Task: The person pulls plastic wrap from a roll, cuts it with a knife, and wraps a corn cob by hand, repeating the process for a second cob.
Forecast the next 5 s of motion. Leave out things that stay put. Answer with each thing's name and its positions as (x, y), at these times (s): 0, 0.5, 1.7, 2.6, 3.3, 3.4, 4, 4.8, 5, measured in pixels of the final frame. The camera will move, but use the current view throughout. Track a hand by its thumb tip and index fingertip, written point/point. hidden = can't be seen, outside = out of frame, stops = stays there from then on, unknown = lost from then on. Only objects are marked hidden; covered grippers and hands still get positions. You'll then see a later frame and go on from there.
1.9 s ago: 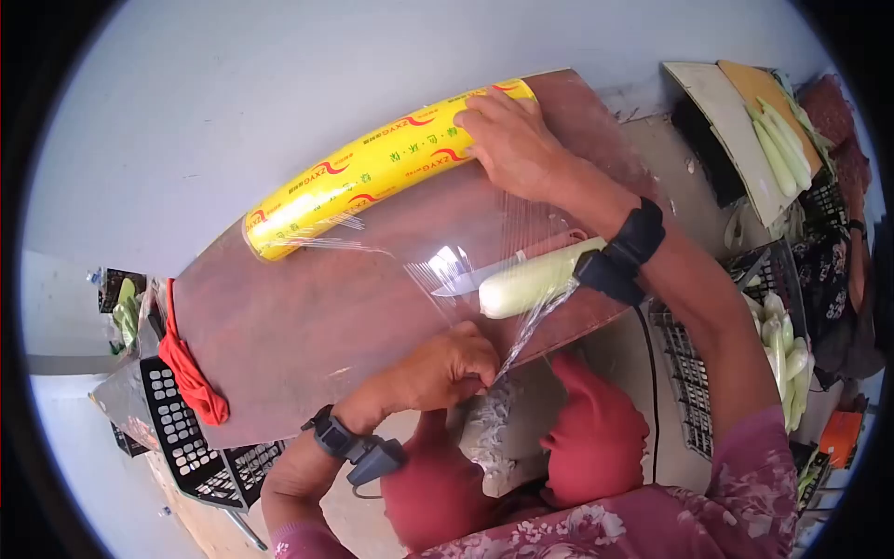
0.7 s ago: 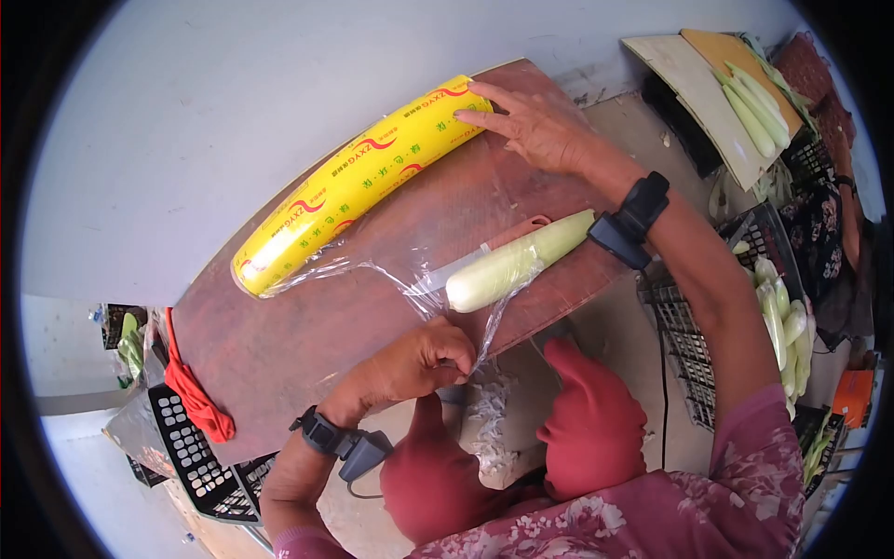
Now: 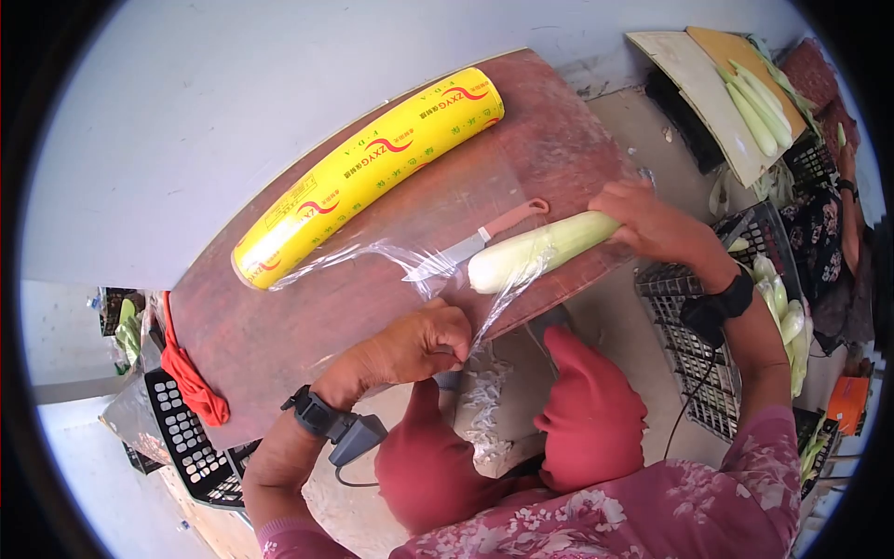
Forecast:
pale husked corn cob: (542, 252) (578, 240) (429, 196) stops
knife with orange handle: (479, 238) (479, 238) (477, 239) (576, 150) (563, 139) stops
right hand: (614, 239)/(599, 217) (616, 251)/(599, 213) (518, 180)/(516, 162) (625, 160)/(631, 153) (554, 217)/(554, 198) (528, 257)/(525, 242) (527, 264)/(531, 258) (525, 256)/(533, 253) (527, 256)/(534, 255)

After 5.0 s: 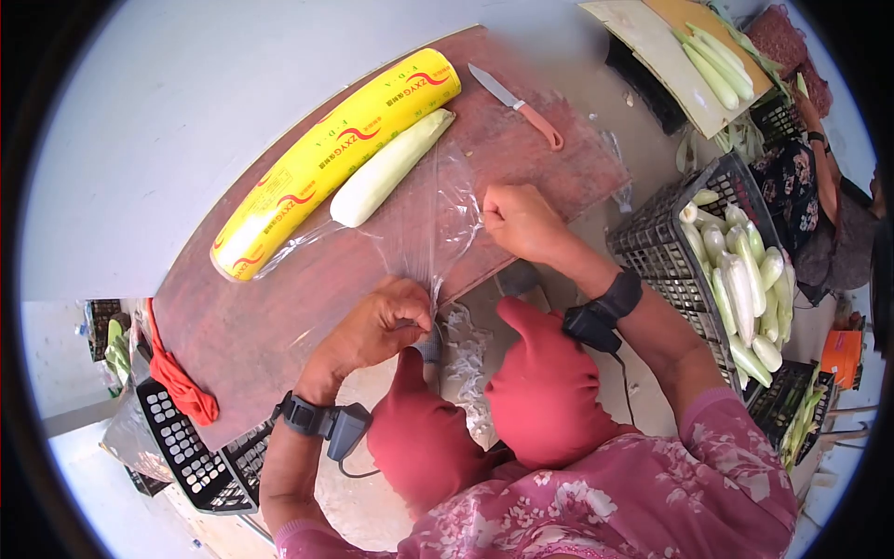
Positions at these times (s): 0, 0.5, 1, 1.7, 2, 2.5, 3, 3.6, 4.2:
clear plastic wrap sheet: (422, 224) (422, 230) (433, 229) (443, 227) (444, 228) (452, 225) (456, 227) (464, 226) (463, 233)
left hand: (423, 338)/(425, 333) (422, 340)/(422, 332) (414, 337)/(417, 331) (425, 326)/(422, 315) (438, 322)/(441, 309) (432, 330)/(440, 313) (428, 328)/(438, 327) (440, 333)/(443, 331) (465, 345)/(461, 332)
right hand: (489, 213)/(495, 212) (480, 204)/(488, 204) (511, 216)/(520, 214) (527, 234)/(516, 236) (526, 234)/(516, 238) (530, 223)/(525, 216) (531, 220)/(531, 216) (534, 216)/(540, 213) (540, 224)/(546, 221)

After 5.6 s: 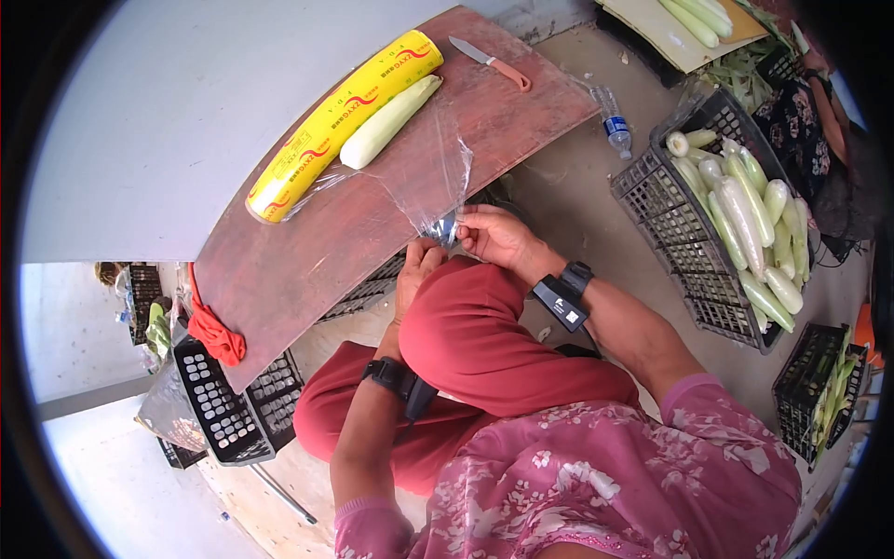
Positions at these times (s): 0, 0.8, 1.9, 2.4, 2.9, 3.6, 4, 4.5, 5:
clear plastic wrap sheet: (426, 173) (427, 171) (414, 176) (407, 177) (422, 168) (426, 170) stops
left hand: (450, 270)/(447, 256) (450, 269)/(448, 257) (431, 263)/(429, 262) (422, 260)/(421, 258) (411, 249)/(409, 248) (449, 267)/(450, 254) (443, 255)/(445, 253) (442, 236)/(437, 251) (450, 242)/(450, 244)
right hand: (460, 215)/(462, 215) (475, 209)/(472, 210) (458, 181)/(457, 179) (462, 164)/(465, 161) (489, 140)/(488, 136) (485, 144)/(484, 141) (494, 153)/(494, 152) (493, 153)/(490, 155) (500, 160)/(502, 156)

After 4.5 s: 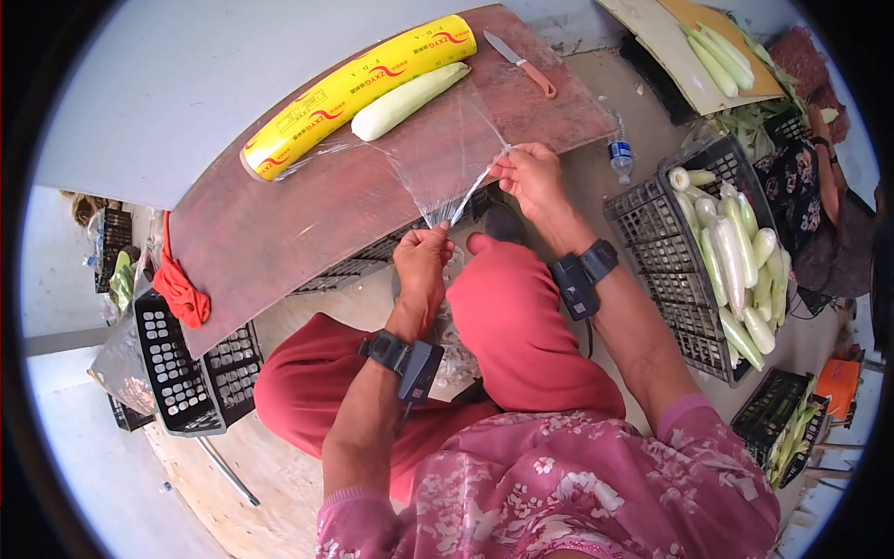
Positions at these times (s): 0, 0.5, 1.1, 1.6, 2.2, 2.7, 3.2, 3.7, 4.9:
left hand: (445, 223)/(437, 237) (449, 231)/(449, 233) (454, 234)/(454, 234) (452, 235)/(452, 235) (463, 233)/(465, 231) (473, 234)/(479, 232) (471, 242)/(478, 240) stops
right hand: (512, 150)/(509, 151) (516, 159)/(519, 156) (500, 175)/(515, 176) (463, 226)/(470, 231) (477, 251)/(485, 255) (479, 211)/(478, 217) (480, 201)/(478, 207) (513, 203)/(507, 205) (508, 198)/(505, 200)

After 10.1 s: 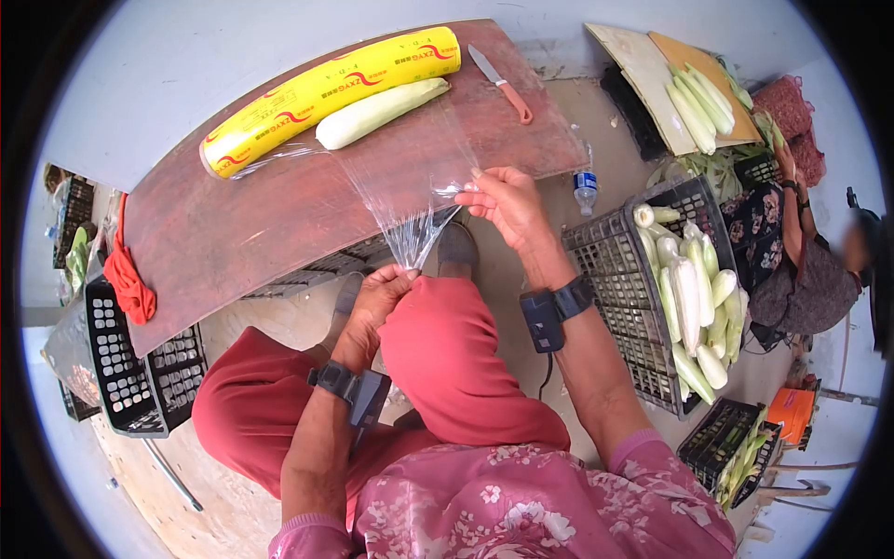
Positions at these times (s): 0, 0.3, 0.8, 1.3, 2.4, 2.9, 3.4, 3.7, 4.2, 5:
right hand: (476, 175)/(480, 175) (476, 181)/(488, 174) (492, 197)/(497, 189) (489, 198)/(497, 195) (463, 203)/(462, 218) (443, 216)/(443, 218) (455, 202)/(457, 211) (474, 210)/(471, 218) (478, 179)/(482, 178) (518, 197)/(524, 200)

